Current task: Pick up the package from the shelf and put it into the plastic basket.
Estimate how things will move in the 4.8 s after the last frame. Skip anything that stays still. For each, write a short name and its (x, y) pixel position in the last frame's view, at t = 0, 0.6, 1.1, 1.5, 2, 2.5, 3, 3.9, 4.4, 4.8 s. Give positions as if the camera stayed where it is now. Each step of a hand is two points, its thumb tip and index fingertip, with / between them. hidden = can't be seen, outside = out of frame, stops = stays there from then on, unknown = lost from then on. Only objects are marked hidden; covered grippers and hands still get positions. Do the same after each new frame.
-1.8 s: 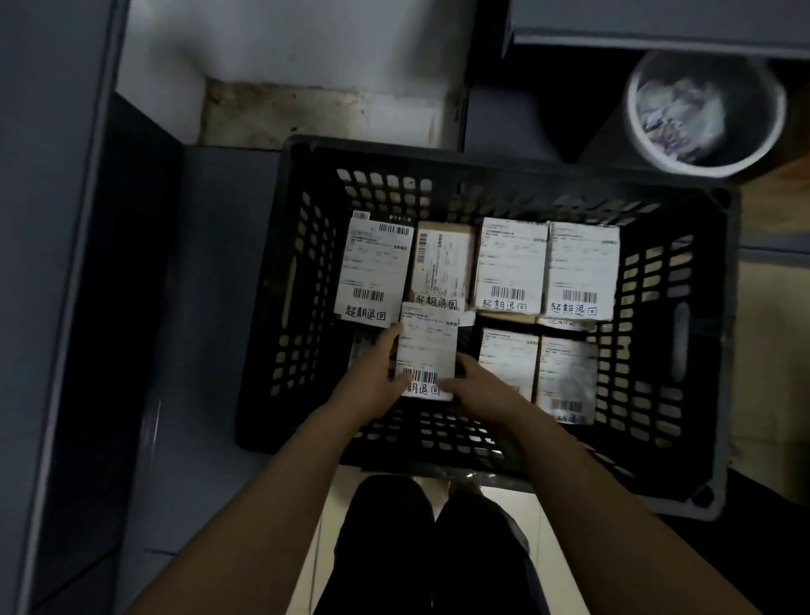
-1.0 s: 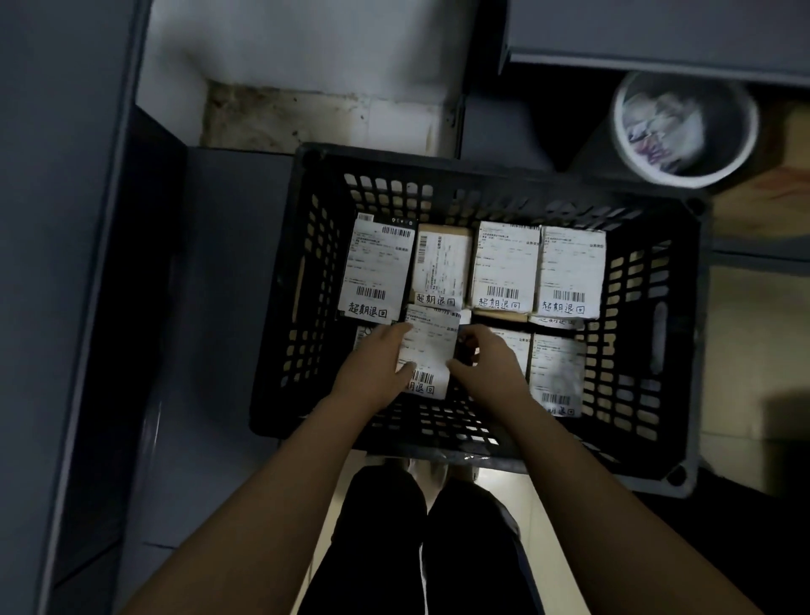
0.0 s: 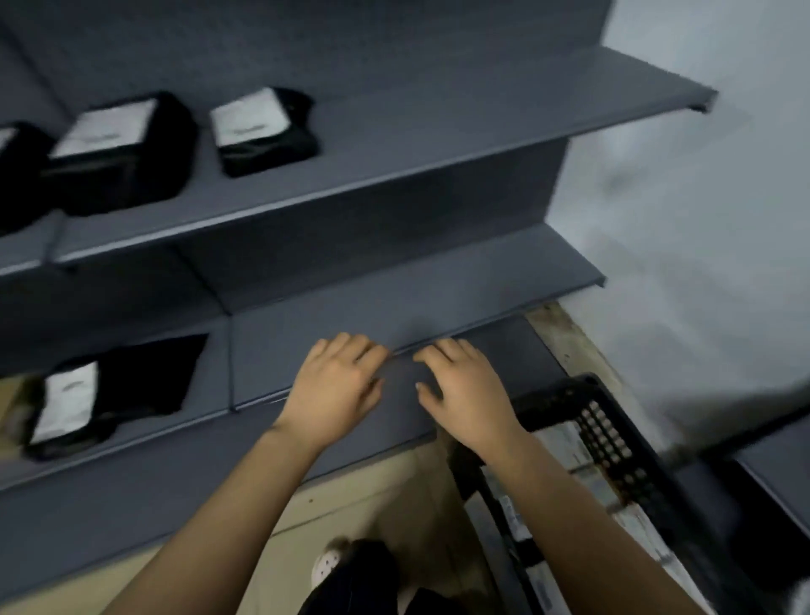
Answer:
left hand: (376, 381)/(380, 360) outside outside outside unknown
right hand: (422, 387)/(420, 365) outside outside outside outside unknown

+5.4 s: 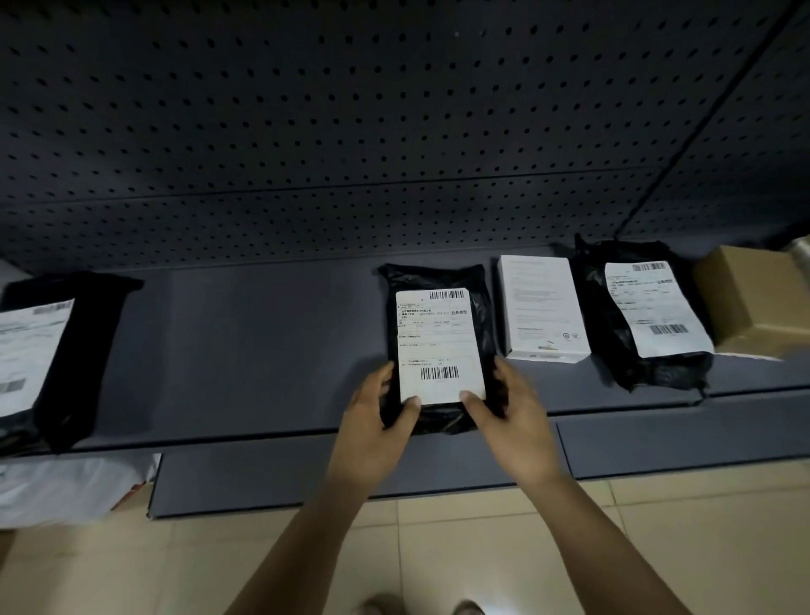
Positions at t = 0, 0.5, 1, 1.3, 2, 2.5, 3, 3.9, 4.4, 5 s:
black plastic mailer with white label: (438, 346) (438, 311) (415, 305) (383, 336) (383, 332) (397, 330) stops
flat white labeled box: (542, 307) (542, 307) (542, 307) (542, 307) (542, 307) (538, 306) (547, 335) (498, 320) (516, 345) (531, 345)
left hand: (414, 399)/(397, 360) (406, 398)/(388, 341) (384, 391)/(363, 335) (362, 384)/(352, 342) (461, 351)/(453, 323) (533, 352)/(505, 314) (551, 399)/(512, 351) (514, 363)/(502, 339) (486, 394)/(489, 368) (513, 400)/(504, 379)
right hand: (466, 392)/(487, 352) (466, 393)/(481, 338) (442, 386)/(459, 330) (410, 380)/(420, 339) (534, 359)/(535, 328) (564, 357)/(559, 330) (588, 388)/(591, 341) (525, 386)/(527, 336) (550, 385)/(550, 353) (573, 392)/(573, 360)

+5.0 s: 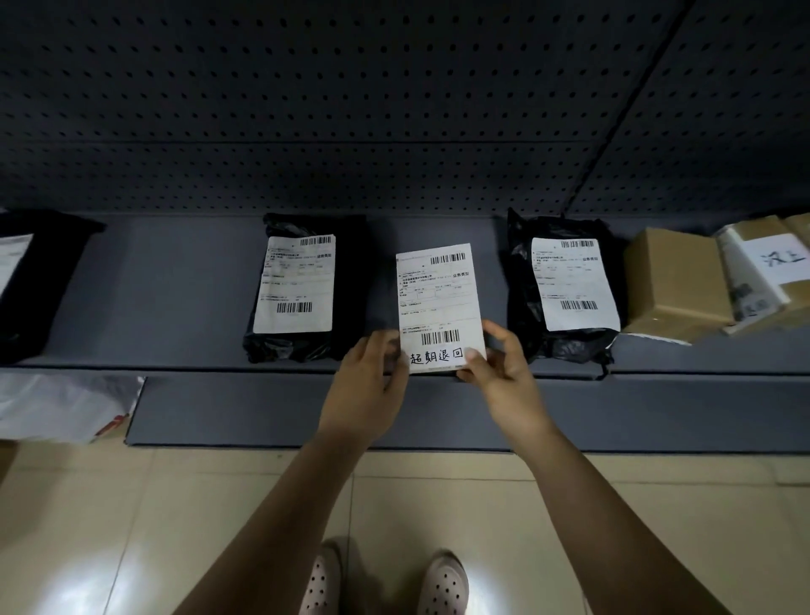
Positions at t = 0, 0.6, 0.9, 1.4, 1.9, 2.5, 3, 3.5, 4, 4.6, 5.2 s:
flat white labeled box: (439, 308) (441, 381) hidden hidden hidden hidden hidden hidden hidden hidden hidden
left hand: (403, 355)/(402, 336) (302, 458)/(305, 400) outside unknown
right hand: (468, 355)/(477, 326) (472, 505)/(482, 451) unknown

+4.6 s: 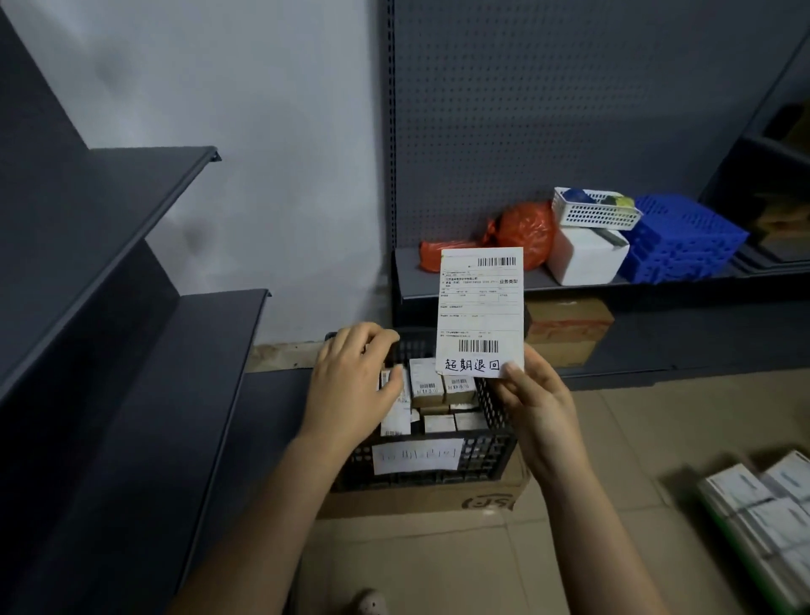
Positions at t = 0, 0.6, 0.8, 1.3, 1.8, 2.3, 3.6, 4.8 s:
flat white labeled box: (480, 312) (427, 277) (410, 298) (393, 360) (393, 375) (372, 375) (351, 349) hidden
left hand: (393, 368)/(392, 340) (381, 304)/(379, 287) (375, 323)/(373, 310) (375, 371)/(376, 362) (386, 391)/(378, 379) (368, 394)/(356, 380) (337, 365)/(333, 361) unknown
right hand: (504, 367)/(506, 343) (444, 299)/(446, 288) (428, 314)/(428, 306) (406, 372)/(410, 368) (401, 386)/(412, 383) (384, 389)/(391, 383) (365, 364)/(361, 355) unknown

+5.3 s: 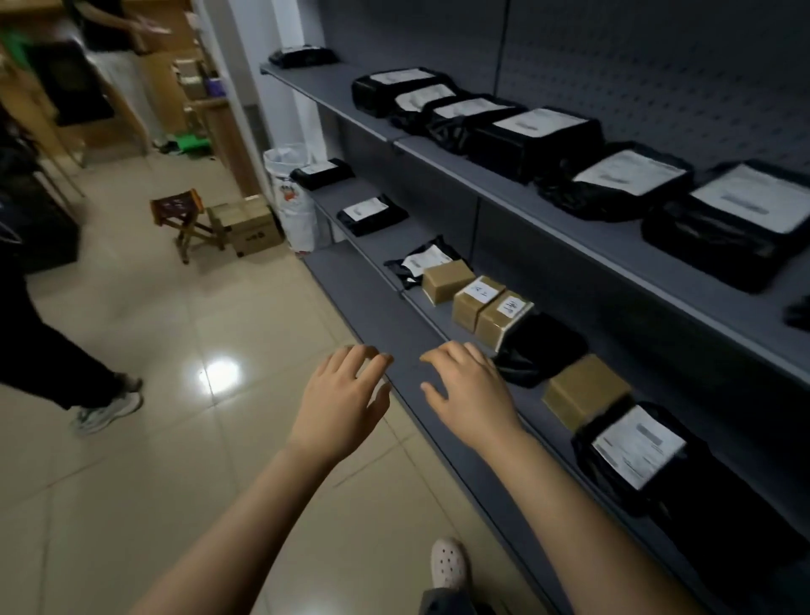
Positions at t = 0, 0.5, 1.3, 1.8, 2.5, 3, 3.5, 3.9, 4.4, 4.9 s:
crinkled black mailer with white label: (425, 261) (425, 261) (425, 261) (425, 261) (421, 259) (419, 270) (419, 263) (414, 242) (402, 238) (392, 242)
left hand: (383, 387)/(385, 361) (312, 272)/(309, 250) (295, 189)/(302, 181) (347, 196)/(358, 192) (390, 244)/(400, 242) (394, 267)/(407, 255) (395, 261)/(408, 247) (386, 239)/(395, 227) (382, 237)/(390, 225) (377, 241)/(385, 231)
right hand: (424, 377)/(420, 351) (346, 257)/(340, 242) (323, 209)/(329, 202) (369, 217)/(377, 213) (404, 262)/(414, 265) (397, 277)/(403, 277) (406, 265)/(417, 263) (392, 252)/(397, 247) (389, 248)/(395, 244) (388, 252)/(397, 252)

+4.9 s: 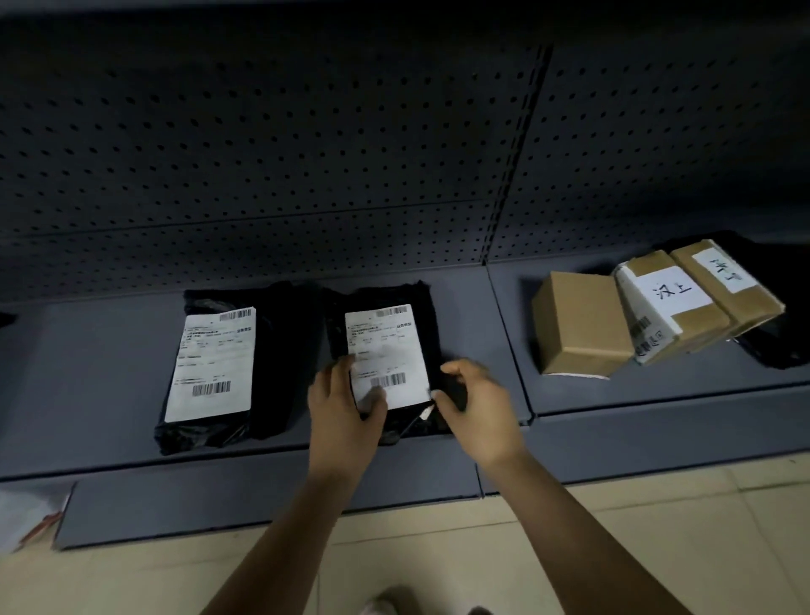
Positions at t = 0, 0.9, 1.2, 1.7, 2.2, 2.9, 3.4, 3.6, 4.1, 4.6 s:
small brown cardboard box with label: (582, 323) (585, 324) (589, 334) (556, 332) (536, 341) (539, 339) (581, 329) (633, 342) outside hidden
left hand: (377, 393)/(353, 356) (599, 382)/(561, 325) (587, 395)/(550, 351) (576, 383)/(551, 334) (541, 374)/(515, 363) (515, 384)/(510, 358) (523, 382)/(509, 361) (544, 418)/(528, 387) outside unknown
right hand: (435, 388)/(442, 367) (611, 372)/(622, 325) (624, 376)/(633, 335) (576, 383)/(589, 343) (565, 380)/(568, 344) (576, 374)/(574, 349) (626, 378)/(631, 350) (695, 401)/(698, 367) outside unknown

